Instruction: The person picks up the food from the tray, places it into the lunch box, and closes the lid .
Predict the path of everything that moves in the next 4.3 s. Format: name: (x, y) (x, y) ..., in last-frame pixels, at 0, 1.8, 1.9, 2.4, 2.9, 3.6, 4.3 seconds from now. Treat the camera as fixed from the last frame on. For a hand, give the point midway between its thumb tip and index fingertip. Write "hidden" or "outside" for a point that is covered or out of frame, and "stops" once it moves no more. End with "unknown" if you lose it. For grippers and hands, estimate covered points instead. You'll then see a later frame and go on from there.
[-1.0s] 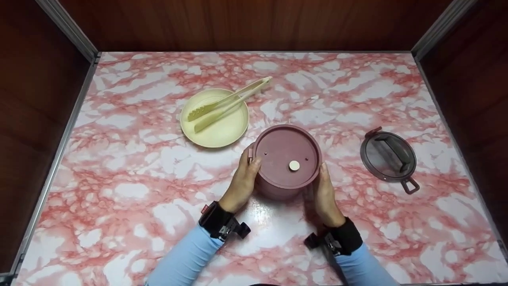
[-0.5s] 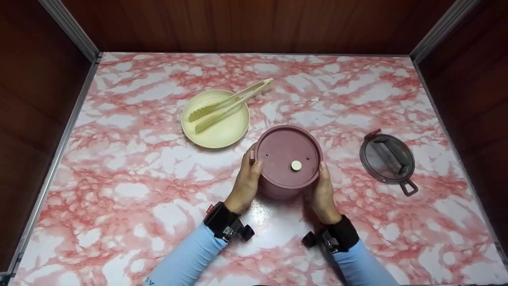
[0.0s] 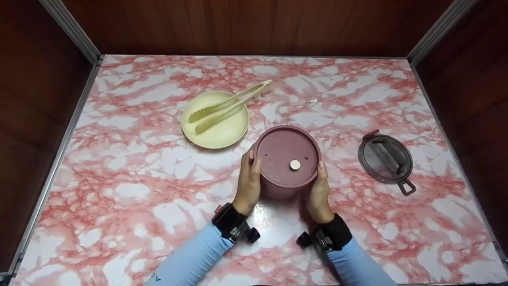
maroon round lunch box: (287, 161) (286, 152) (286, 151) (286, 151) (286, 151) (286, 152) (284, 155)
dark transparent lid with handle and latches: (386, 159) (386, 159) (386, 159) (383, 157) (379, 147) (328, 119) (283, 140)
left hand: (263, 148) (264, 138) (264, 141) (273, 150) stops
right hand: (323, 152) (321, 139) (327, 138) (387, 141) (391, 129) (334, 101) (281, 128)

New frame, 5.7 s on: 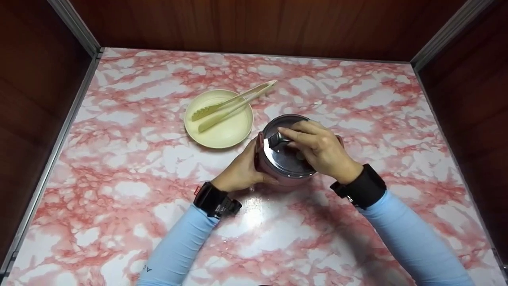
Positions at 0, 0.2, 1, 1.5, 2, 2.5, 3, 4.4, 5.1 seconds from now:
left hand: (278, 153) (278, 153) (271, 137) (266, 139) (267, 144) (273, 144) (272, 142) (276, 135) unknown
right hand: (287, 135) (288, 135) (335, 133) (336, 141) (332, 146) (330, 148) (329, 149) (327, 136) unknown

